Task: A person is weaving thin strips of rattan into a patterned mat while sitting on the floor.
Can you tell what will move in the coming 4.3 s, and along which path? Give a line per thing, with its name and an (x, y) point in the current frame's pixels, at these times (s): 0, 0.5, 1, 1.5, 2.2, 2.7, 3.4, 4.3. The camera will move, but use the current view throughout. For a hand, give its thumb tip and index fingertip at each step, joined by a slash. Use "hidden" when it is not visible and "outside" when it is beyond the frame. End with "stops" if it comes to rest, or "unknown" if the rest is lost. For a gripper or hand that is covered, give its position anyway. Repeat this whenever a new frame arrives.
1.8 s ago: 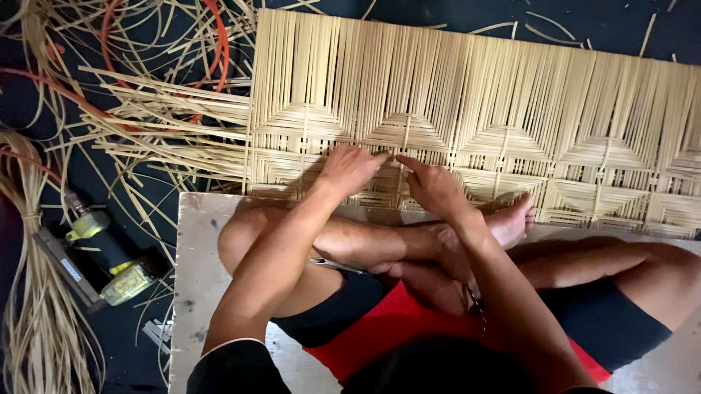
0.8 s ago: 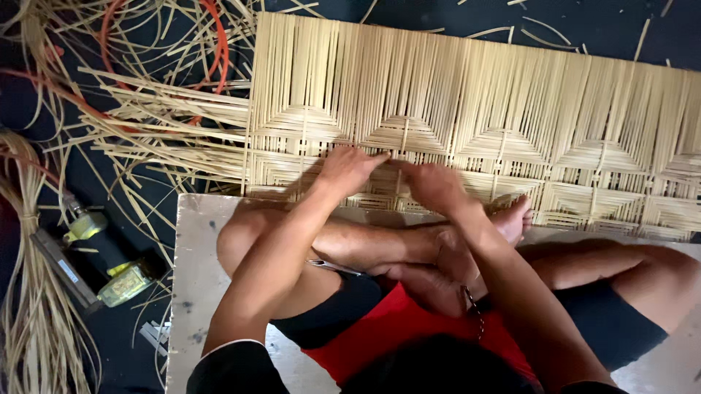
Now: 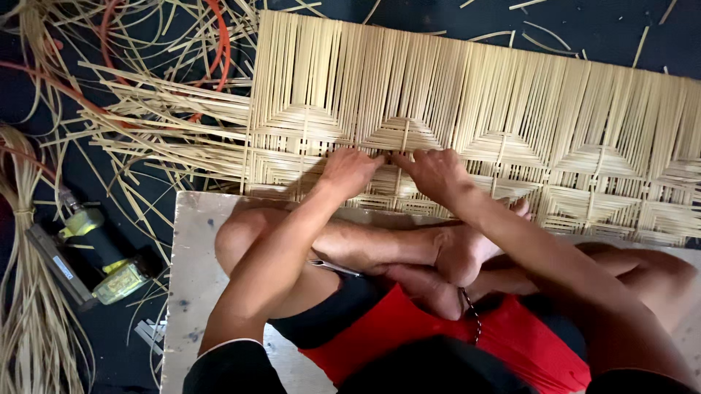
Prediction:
left hand: (367, 170)/(381, 164) (368, 172)/(383, 162) (370, 174)/(380, 160) (368, 175)/(384, 160) (369, 175)/(382, 162) (379, 174)/(386, 164) (379, 178)/(389, 166) (382, 179)/(396, 163)
right hand: (421, 168)/(399, 161) (425, 167)/(399, 156) (419, 166)/(399, 157) (427, 171)/(407, 162) (425, 167)/(397, 158) (433, 174)/(403, 165) (452, 280)/(460, 283) (405, 193)/(408, 163)

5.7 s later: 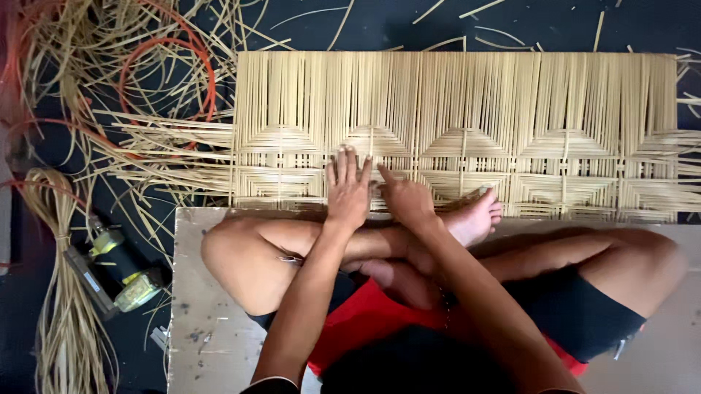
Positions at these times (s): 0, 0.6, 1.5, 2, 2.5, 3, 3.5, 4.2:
left hand: (372, 188)/(369, 161) (378, 187)/(376, 162) (371, 185)/(356, 139) (371, 180)/(355, 139) (393, 202)/(378, 162) (395, 206)/(380, 163) (390, 208)/(379, 164) (392, 208)/(376, 169)
right hand: (389, 191)/(380, 166) (384, 188)/(381, 177) (370, 157)/(365, 135) (376, 155)/(369, 134) (398, 184)/(402, 160) (398, 183)/(400, 166) (396, 179)/(388, 168) (405, 177)/(385, 166)

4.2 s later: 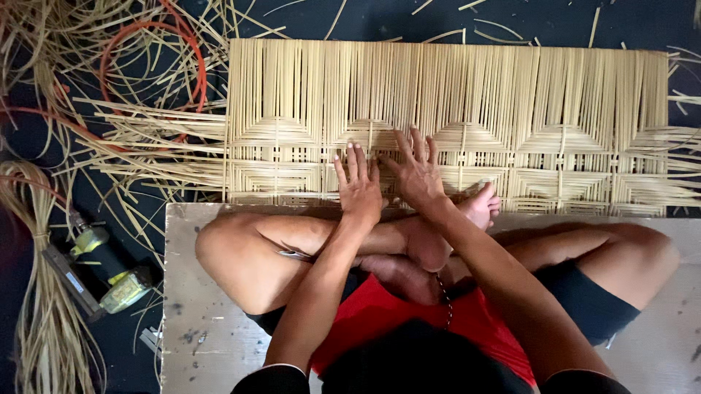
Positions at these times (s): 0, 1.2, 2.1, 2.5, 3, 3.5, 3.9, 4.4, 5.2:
left hand: (390, 203)/(373, 163) (391, 202)/(374, 164) (394, 199)/(377, 162) (404, 195)/(389, 160) (401, 198)/(384, 160) (397, 201)/(377, 160) stops
right hand: (403, 171)/(383, 160) (403, 168)/(381, 160) (403, 173)/(384, 160) (417, 169)/(409, 157) (403, 177)/(395, 159) (398, 175)/(392, 158) (389, 177)/(387, 160) (387, 176)/(384, 158) (389, 171)/(387, 157)

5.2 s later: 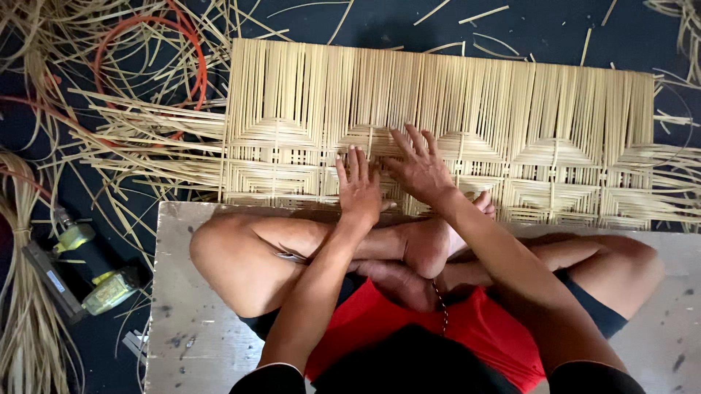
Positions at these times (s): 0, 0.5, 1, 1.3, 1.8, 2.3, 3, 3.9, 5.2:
left hand: (396, 205)/(376, 168) (397, 204)/(375, 166) (401, 205)/(377, 165) (403, 203)/(382, 164) (431, 210)/(422, 170) (436, 208)/(425, 170) (433, 202)/(431, 186) (455, 209)/(450, 197) (454, 210)/(447, 197)
right hand: (388, 176)/(386, 162) (383, 178)/(382, 164) (389, 182)/(387, 162) (452, 172)/(451, 143) (438, 182)/(434, 168) (433, 186)/(429, 166) (452, 180)/(447, 170) (471, 169)/(460, 172) (476, 170)/(460, 172)

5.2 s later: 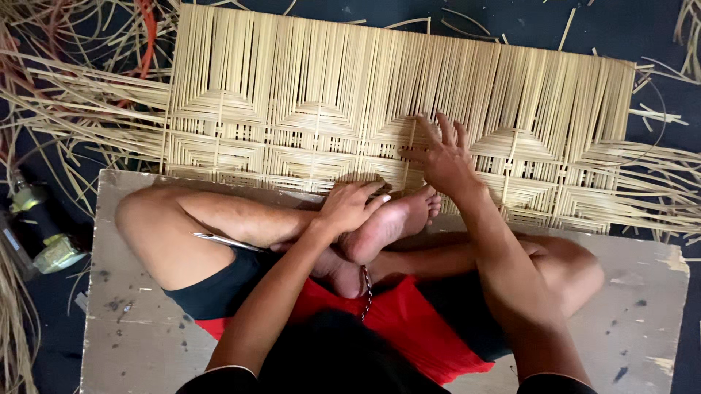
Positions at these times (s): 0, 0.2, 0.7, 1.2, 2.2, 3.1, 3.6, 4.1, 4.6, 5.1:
right hand: (420, 157)/(406, 159) (420, 158)/(407, 157) (422, 162)/(408, 159) (416, 164)/(405, 156) (413, 160)/(394, 153) (409, 160)/(392, 152) (409, 161)/(389, 153) (403, 156)/(386, 150) stops

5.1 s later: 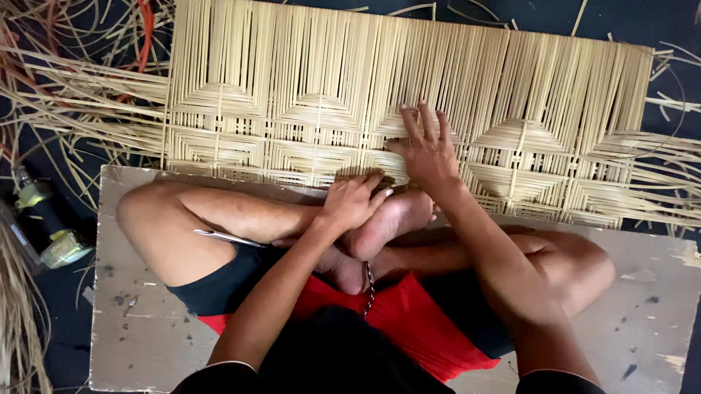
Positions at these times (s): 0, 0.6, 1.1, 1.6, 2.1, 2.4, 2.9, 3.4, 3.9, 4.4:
left hand: (389, 191)/(383, 176) (388, 192)/(383, 178) (392, 188)/(385, 178) (390, 189)/(384, 179) (385, 188)/(383, 179) (373, 183)/(368, 160) (365, 189)/(344, 159) (366, 191)/(344, 159) (343, 171)/(322, 133) (330, 153)/(304, 103)
right hand: (402, 152)/(388, 147) (403, 150)/(388, 145) (401, 150)/(382, 148) (404, 151)/(382, 146) (408, 157)/(377, 147) (400, 153)/(375, 141) (341, 166)/(341, 141) (337, 161)/(334, 143) (335, 146)/(338, 108) (321, 145)/(330, 107)

